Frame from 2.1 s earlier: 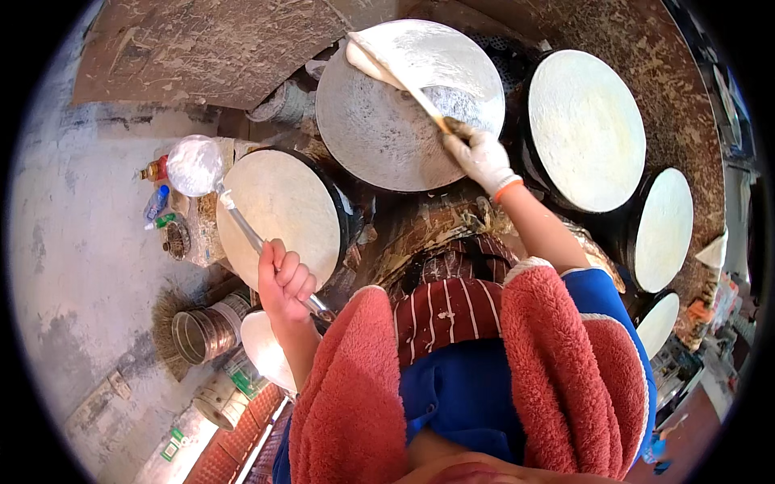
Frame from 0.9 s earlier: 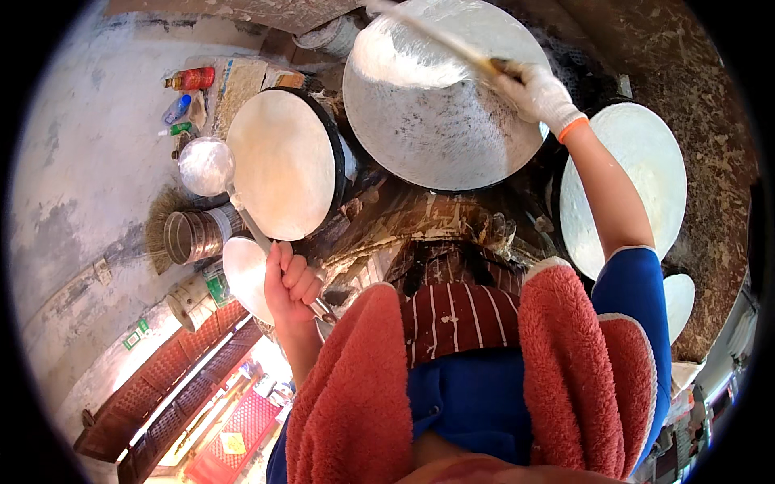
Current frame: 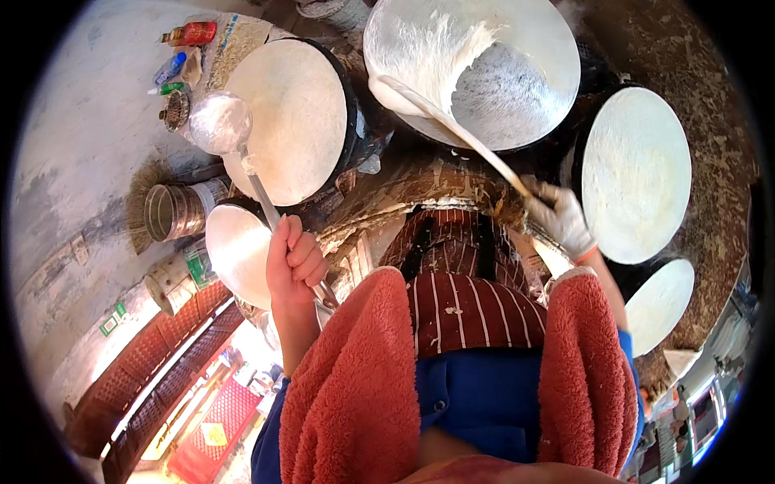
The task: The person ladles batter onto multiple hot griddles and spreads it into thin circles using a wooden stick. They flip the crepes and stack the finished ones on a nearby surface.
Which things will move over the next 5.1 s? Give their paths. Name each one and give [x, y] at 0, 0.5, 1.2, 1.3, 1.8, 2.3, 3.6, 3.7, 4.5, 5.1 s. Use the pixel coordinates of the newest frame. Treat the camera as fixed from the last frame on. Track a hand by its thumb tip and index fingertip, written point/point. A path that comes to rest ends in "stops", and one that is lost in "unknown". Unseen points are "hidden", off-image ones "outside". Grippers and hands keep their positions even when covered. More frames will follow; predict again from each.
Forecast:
metal ladle: [254, 181] [218, 231] [211, 235] [212, 232] [229, 216] [261, 200] [455, 124] [454, 119] [437, 117] [332, 216]
wooden spreading stick: [463, 133] [410, 81] [443, 102] [461, 106] [470, 114] [485, 138] [557, 118] [566, 115] [514, 88] [460, 109]
left hand: [280, 217]/[287, 243] [240, 252]/[244, 273] [229, 253]/[233, 272] [230, 250]/[233, 268] [252, 243]/[254, 264] [285, 237]/[287, 262] [446, 157]/[438, 177] [447, 149]/[445, 170] [431, 134]/[420, 149] [342, 238]/[343, 261]
right hand: [529, 204]/[525, 184] [395, 134]/[395, 134] [432, 146]/[422, 160] [447, 150]/[433, 164] [467, 180]/[455, 189] [495, 214]/[486, 218] [546, 169]/[539, 169] [553, 169]/[544, 170] [525, 161]/[516, 168] [502, 185]/[500, 189]

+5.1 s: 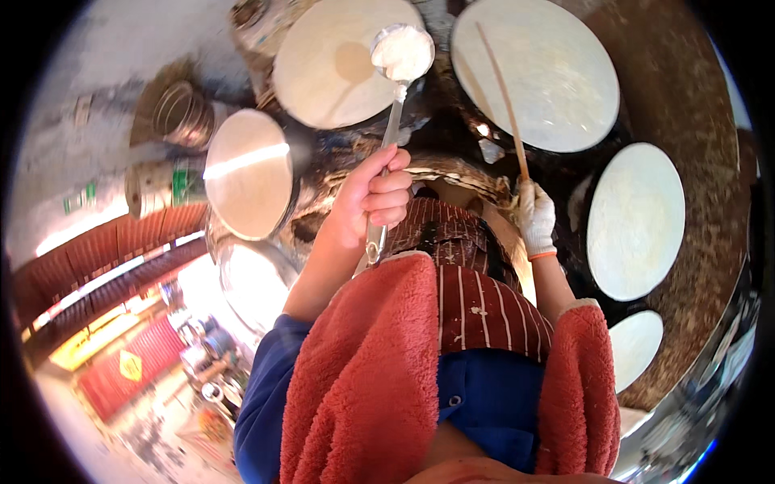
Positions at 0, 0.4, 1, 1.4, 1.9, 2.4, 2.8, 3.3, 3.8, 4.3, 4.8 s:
metal ladle: [394, 119] [218, 207] [202, 208] [237, 210] [187, 213] [391, 233] [490, 345] [498, 407] [505, 399] [311, 280] [272, 296]
wooden spreading stick: [506, 106] [428, 95] [442, 46] [290, 117] outside [635, 361] [467, 438] [358, 450] [382, 468] [452, 251] [322, 289]
thin round crepe: [345, 60] [345, 60] [345, 60] [345, 60] [397, 29] [617, 259] [518, 445] [419, 442] [423, 446] hidden hidden
left hand: [391, 145]/[384, 166] [234, 239]/[241, 257] [209, 246]/[212, 259] [232, 241]/[230, 253] [194, 254]/[200, 268] [356, 254]/[346, 269] [461, 340]/[448, 351] [481, 403]/[469, 409] [473, 397]/[462, 406] [315, 301]/[318, 317] [284, 304]/[286, 310]
right hand: [522, 182]/[516, 188] [453, 164]/[453, 169] [408, 92]/[420, 107] [334, 129]/[346, 111] [401, 19]/[419, 27] [631, 336]/[629, 331] outside/[497, 483] [378, 437]/[379, 433] [390, 446]/[392, 439] [439, 324]/[444, 322] [292, 281]/[294, 275]

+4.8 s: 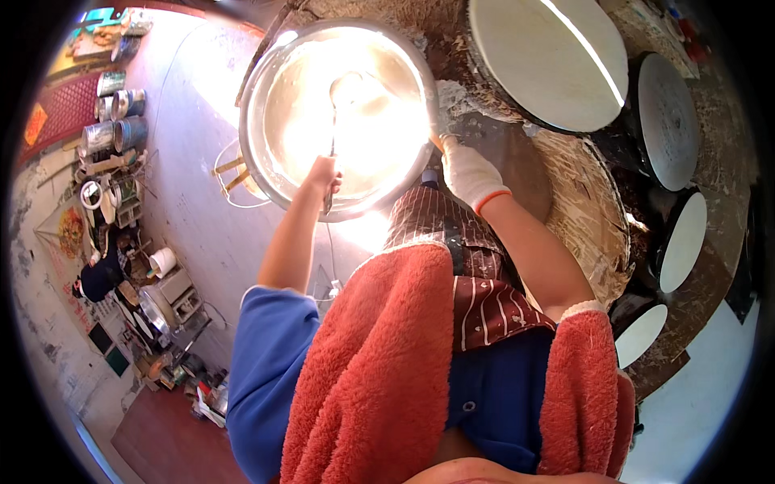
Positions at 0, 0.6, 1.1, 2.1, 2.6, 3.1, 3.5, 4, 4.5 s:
metal ladle: [334, 133] [318, 133] [66, 209] [350, 180] [325, 178] [316, 182] [273, 182] [297, 172] [331, 161]
wooden spreading stick: [566, 243] [374, 132] [233, 33] [484, 106] [435, 153] [427, 166] outside [517, 49] [604, 105]
left hand: [341, 157]/[341, 167] [321, 142]/[313, 166] [104, 222]/[116, 256] [346, 197]/[339, 222] [324, 196]/[321, 223] [325, 203]/[318, 232] [279, 229]/[282, 262] [305, 199]/[303, 224] [325, 178]/[325, 208]
right hand: [454, 162]/[453, 155] [442, 214]/[435, 206] [400, 137]/[372, 70] [533, 211]/[524, 199] [537, 234]/[528, 241] [506, 224]/[497, 231] [503, 85]/[484, 94] [524, 120]/[519, 115] [574, 182]/[571, 171]

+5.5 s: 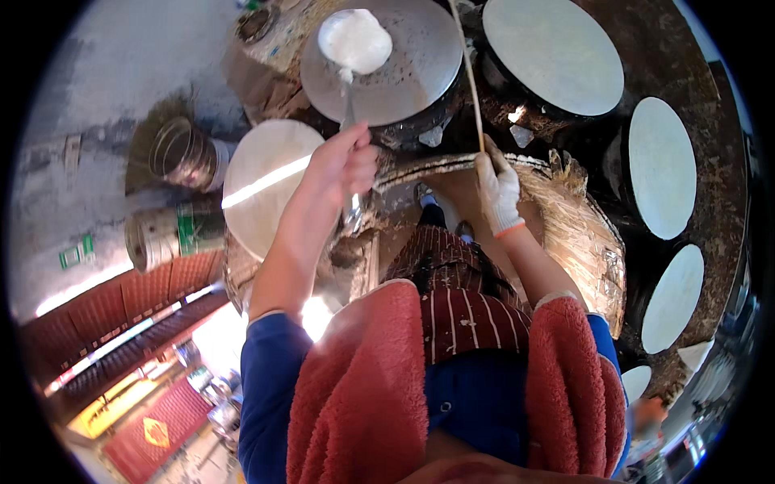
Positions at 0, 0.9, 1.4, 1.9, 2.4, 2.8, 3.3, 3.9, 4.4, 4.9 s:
metal ladle: [350, 109] [231, 52] [187, 135] [205, 162] [212, 161] [228, 166] [237, 179] [264, 210] [260, 209] [241, 276]
wooden spreading stick: [470, 79] [407, 24] [423, 22] [416, 17] [395, 9] [354, 47] [356, 57] [359, 46] [404, 121] [350, 105]
left hand: [365, 124]/[357, 144] [246, 69]/[248, 84] [210, 155]/[213, 170] [227, 181]/[232, 197] [236, 180]/[244, 197] [253, 187]/[262, 199] [267, 201]/[276, 209] [296, 227]/[309, 234] [290, 233]/[299, 246] [268, 295]/[273, 313]
right hand: [481, 157]/[483, 141] [413, 72]/[419, 68] [420, 71]/[431, 66] [422, 61]/[431, 56] [423, 44]/[429, 39] [413, 52]/[414, 48] [416, 46]/[415, 43] [415, 38]/[411, 33] [479, 143]/[475, 140] [365, 158]/[365, 160]

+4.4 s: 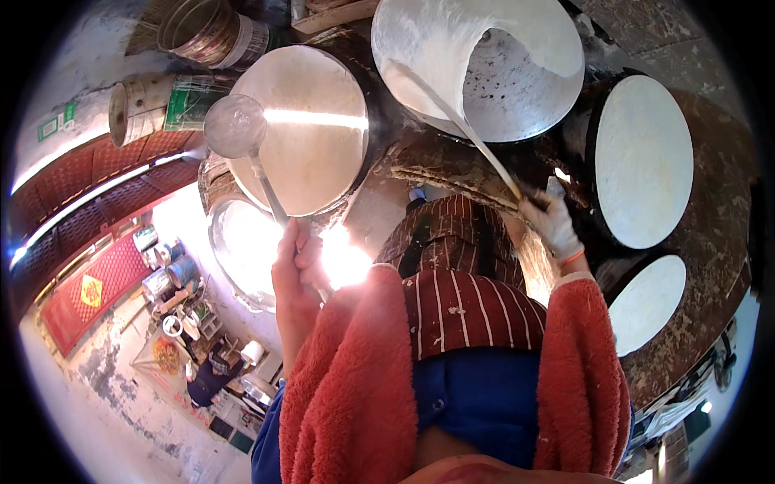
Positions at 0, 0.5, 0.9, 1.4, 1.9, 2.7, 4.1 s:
metal ladle: [263, 181] [221, 233] [211, 238] [216, 225] [245, 215] [302, 213] [446, 91]
wooden spreading stick: [464, 127] [418, 80] [388, 83] [477, 94] [515, 111] [543, 123] [525, 89]
left hand: [290, 221]/[296, 244] [245, 260]/[245, 282] [236, 261]/[233, 282] [236, 249]/[237, 271] [264, 243]/[266, 268] [320, 247]/[325, 278] [458, 117]/[452, 129]
right hand: [520, 203]/[518, 192] [401, 145]/[400, 144] [399, 135]/[390, 147] [451, 149]/[438, 155] [497, 168]/[486, 170] [557, 189]/[544, 195] [515, 157]/[503, 164]

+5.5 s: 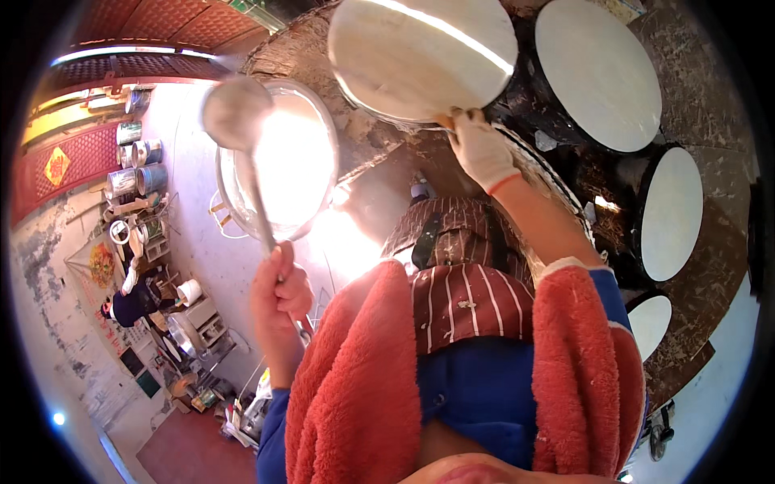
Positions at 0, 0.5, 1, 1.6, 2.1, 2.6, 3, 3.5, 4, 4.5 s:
metal ladle: [257, 200] [199, 197] [379, 180] [514, 374] [496, 417] [512, 394] [484, 272] [278, 177] [269, 190] [108, 223]
wooden spreading stick: [394, 104] [402, 36] [674, 356] outside [279, 398] [311, 434] [560, 339] [314, 144] [302, 184] [170, 147]
thin round crepe: [423, 54] [418, 24] [618, 241] [432, 458] [337, 400] [345, 412] hidden hidden hidden hidden
left hand: [270, 246]/[276, 269] [218, 241]/[220, 258] [355, 208]/[340, 225] [505, 364]/[495, 374] [497, 412]/[491, 419] [501, 387]/[495, 393] [454, 283]/[432, 297] [286, 195]/[285, 203] [270, 189]/[264, 204] [126, 235]/[134, 253]
right hand: [458, 134]/[461, 116] [463, 64]/[481, 68] [640, 336]/[632, 338] outside [300, 383]/[300, 381] [312, 412]/[315, 403] [488, 365]/[491, 362] [351, 185]/[356, 178] [338, 221]/[346, 215] [232, 176]/[227, 156]

